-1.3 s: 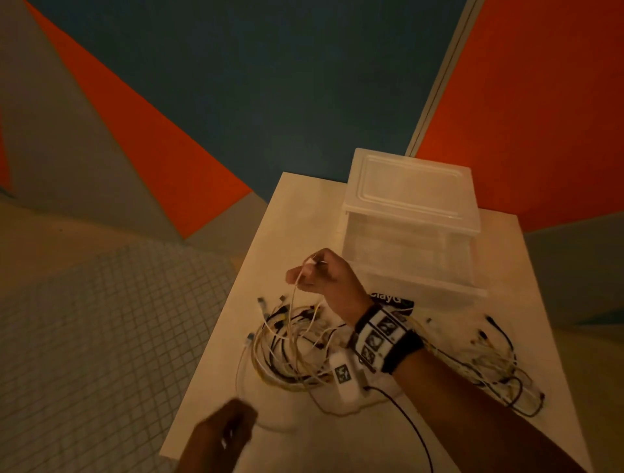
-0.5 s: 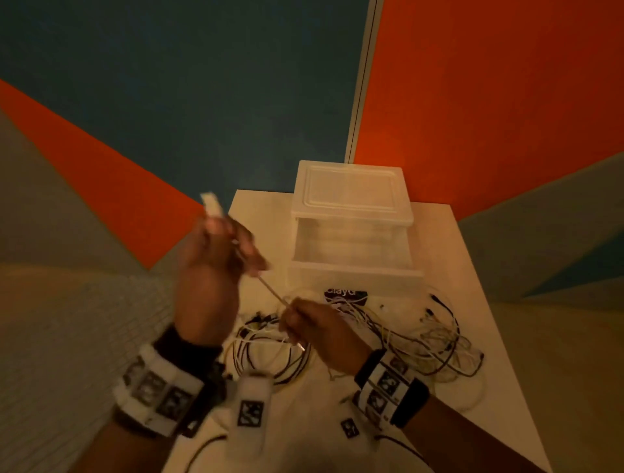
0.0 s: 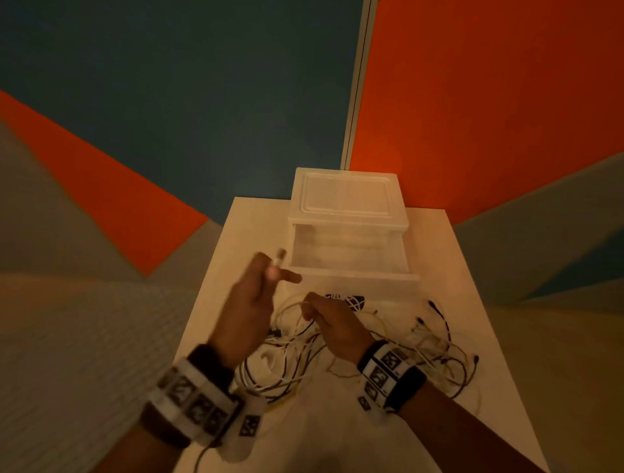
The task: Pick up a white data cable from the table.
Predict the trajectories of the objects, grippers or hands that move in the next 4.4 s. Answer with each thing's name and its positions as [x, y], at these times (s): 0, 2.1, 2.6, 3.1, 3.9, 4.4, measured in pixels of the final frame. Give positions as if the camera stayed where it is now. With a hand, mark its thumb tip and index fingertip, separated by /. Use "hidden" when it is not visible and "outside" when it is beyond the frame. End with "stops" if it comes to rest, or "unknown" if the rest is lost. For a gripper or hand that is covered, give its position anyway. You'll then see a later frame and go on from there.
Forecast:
white data cable: [284, 308] [303, 381] [292, 410] [233, 444] [225, 402] [284, 359]
left hand: [277, 266]/[278, 281] [290, 305]/[300, 315] [188, 304]/[192, 309] [168, 352]/[175, 362] [199, 348]/[206, 355] [272, 333]/[282, 340]
right hand: [308, 305]/[306, 319] [298, 342]/[289, 345] outside [298, 417]/[284, 407] [270, 405]/[266, 409] [291, 309]/[288, 318]

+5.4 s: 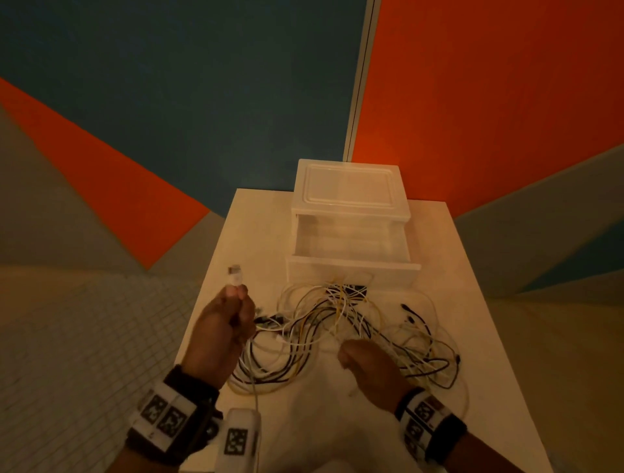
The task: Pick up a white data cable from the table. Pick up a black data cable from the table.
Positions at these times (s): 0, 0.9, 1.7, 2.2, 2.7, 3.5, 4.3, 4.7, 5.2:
white data cable: [250, 366] [301, 233] [289, 309] [236, 352] [285, 368] [304, 390] [305, 411] [308, 407] [325, 398]
black data cable: [437, 382] [437, 382] [437, 382] [437, 382] [437, 382] [437, 382] [428, 398] [428, 352] [319, 285]
left hand: [235, 287]/[243, 300] [241, 289]/[247, 305] [261, 273]/[261, 281] [208, 264]/[218, 271] [275, 292]/[283, 304] [258, 288]/[266, 298] [291, 319]/[300, 329] [292, 313]/[302, 322] [313, 299]/[332, 301]
right hand: [344, 352]/[345, 365] [370, 275]/[366, 294] [326, 341]/[330, 354] unknown

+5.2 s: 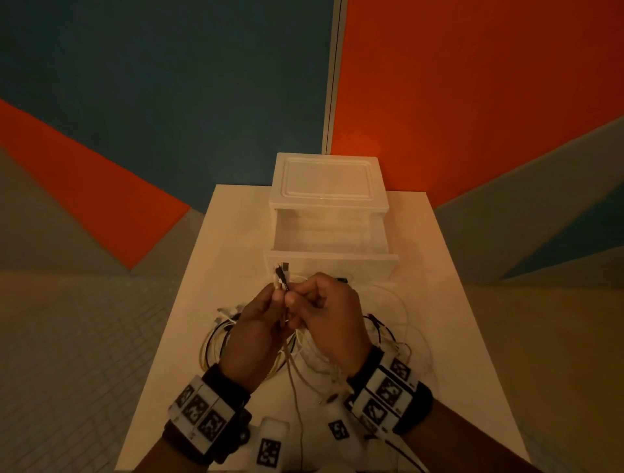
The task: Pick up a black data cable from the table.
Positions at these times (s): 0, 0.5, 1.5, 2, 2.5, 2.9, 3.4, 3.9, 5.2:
white data cable: [294, 390] [285, 392] [259, 395] [245, 390] [244, 394] [239, 395] [229, 401] [243, 402] [251, 411]
black data cable: [283, 278] [277, 287] [287, 290] [308, 243] [316, 276] [302, 344] [300, 330] [294, 363] [316, 393]
left hand: [282, 293]/[302, 294] [269, 294]/[284, 305] [204, 252]/[207, 259] [206, 270]/[214, 276] [206, 274]/[213, 279] [210, 272]/[222, 287] [215, 269]/[236, 283] [232, 284]/[237, 302] [241, 309]/[244, 323]
right hand: [289, 293]/[292, 296] [281, 311]/[296, 316] [342, 318]/[345, 334] [351, 266]/[346, 282] [376, 290]/[374, 307] [392, 431]/[407, 425] [313, 349]/[306, 371] [339, 418]/[336, 358] [407, 466]/[410, 472]

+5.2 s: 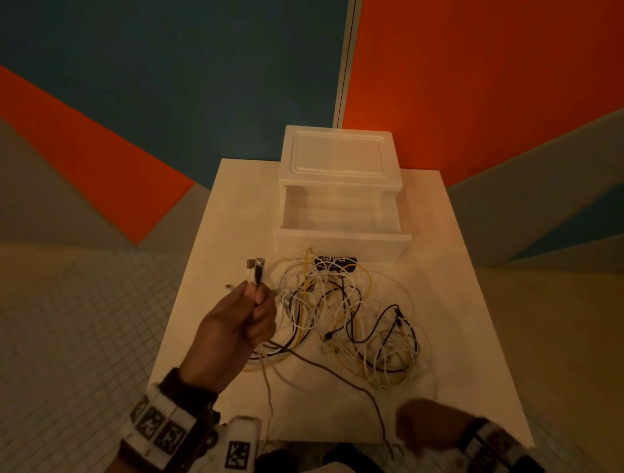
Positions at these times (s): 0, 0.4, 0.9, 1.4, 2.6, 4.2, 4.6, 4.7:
white data cable: [268, 390] [264, 346] [218, 396] [229, 390] [278, 351] [196, 347] [188, 351] [199, 347]
black data cable: [336, 375] [272, 341] [243, 400] [240, 394] [282, 346] [187, 318] [172, 325] [195, 333]
black data cable: [302, 317] [302, 317] [302, 317] [287, 333] [274, 244] [265, 202] [188, 343] [189, 342]
left hand: [255, 288]/[260, 303] [252, 271]/[257, 283] [201, 308]/[208, 314] [220, 303]/[229, 313] [275, 258]/[290, 243] [167, 247]/[171, 249] [143, 250]/[153, 257] [161, 256]/[168, 261]
right hand: [415, 441]/[418, 447] [260, 378]/[256, 377] [342, 330]/[334, 335] [331, 332]/[332, 332] [284, 250]/[285, 249] [348, 244]/[355, 263] unknown

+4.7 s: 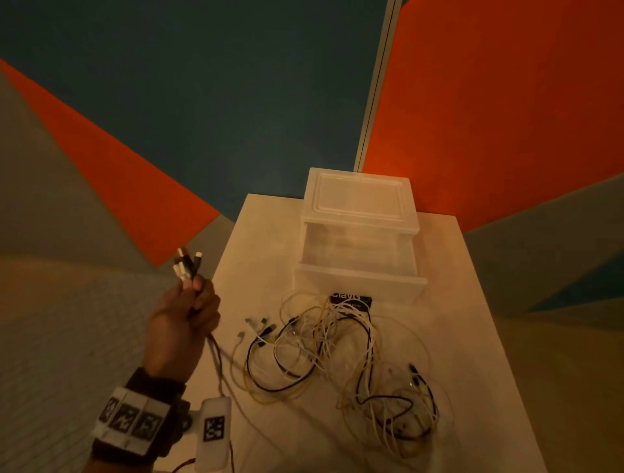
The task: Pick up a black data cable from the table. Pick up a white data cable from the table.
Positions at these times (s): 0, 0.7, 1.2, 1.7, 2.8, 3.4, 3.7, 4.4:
white data cable: [220, 375] [240, 428] [216, 433] [198, 419] [267, 386] [276, 298] [225, 361] [253, 379]
black data cable: [217, 361] [254, 442] [232, 445] [210, 428] [281, 387] [262, 396] [247, 368] [264, 380]
black data cable: [220, 369] [244, 423] [218, 426] [202, 414] [272, 364] [285, 288] [227, 344] [261, 365]
white data cable: [317, 346] [317, 346] [317, 346] [235, 333] [284, 311] [296, 311] [273, 301] [310, 282]
left hand: [194, 284]/[201, 290] [243, 339]/[251, 354] [212, 343]/[222, 355] [190, 340]/[205, 348] [268, 312]/[281, 319] [283, 304]/[290, 315] [207, 272]/[212, 273] [268, 296]/[275, 308]

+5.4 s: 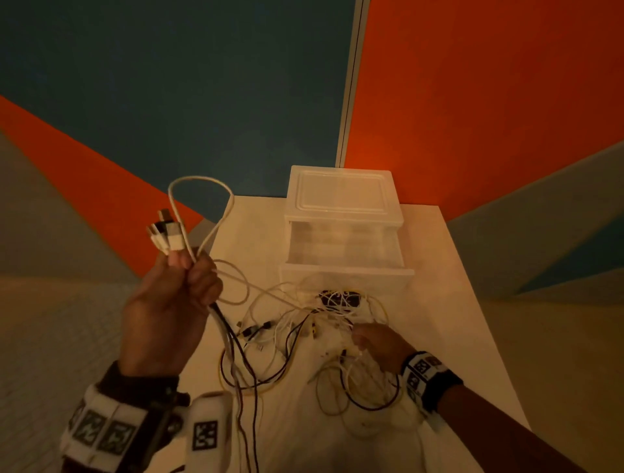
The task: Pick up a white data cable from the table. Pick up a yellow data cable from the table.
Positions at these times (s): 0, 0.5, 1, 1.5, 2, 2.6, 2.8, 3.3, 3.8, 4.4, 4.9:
white data cable: [230, 361] [203, 376] [250, 416] [246, 417] [228, 424] [259, 368] [282, 361] [285, 355] [219, 348] [293, 290] [242, 362]
black data cable: [244, 359] [216, 395] [259, 421] [259, 429] [239, 434] [265, 373] [288, 363] [291, 357] [213, 343] [299, 287] [247, 362]
black data cable: [237, 385] [212, 400] [256, 426] [256, 437] [235, 434] [263, 373] [285, 365] [288, 359] [216, 355] [301, 290] [244, 357]
white data cable: [263, 292] [233, 323] [275, 417] [286, 423] [269, 414] [273, 396] [291, 384] [294, 377] [232, 374] [296, 291] [265, 394]
yellow data cable: [268, 385] [268, 385] [268, 385] [268, 385] [265, 372] [286, 345] [282, 344] [295, 321] [254, 261] [311, 302] [299, 270]
left hand: [190, 258]/[189, 266] [197, 288]/[216, 300] [254, 323]/[254, 337] [230, 330]/[235, 342] [227, 344]/[231, 357] [258, 289]/[269, 301] [288, 282]/[306, 280] [282, 277]/[296, 282] [157, 253]/[164, 259] [297, 294]/[299, 304] [223, 273]/[232, 275]

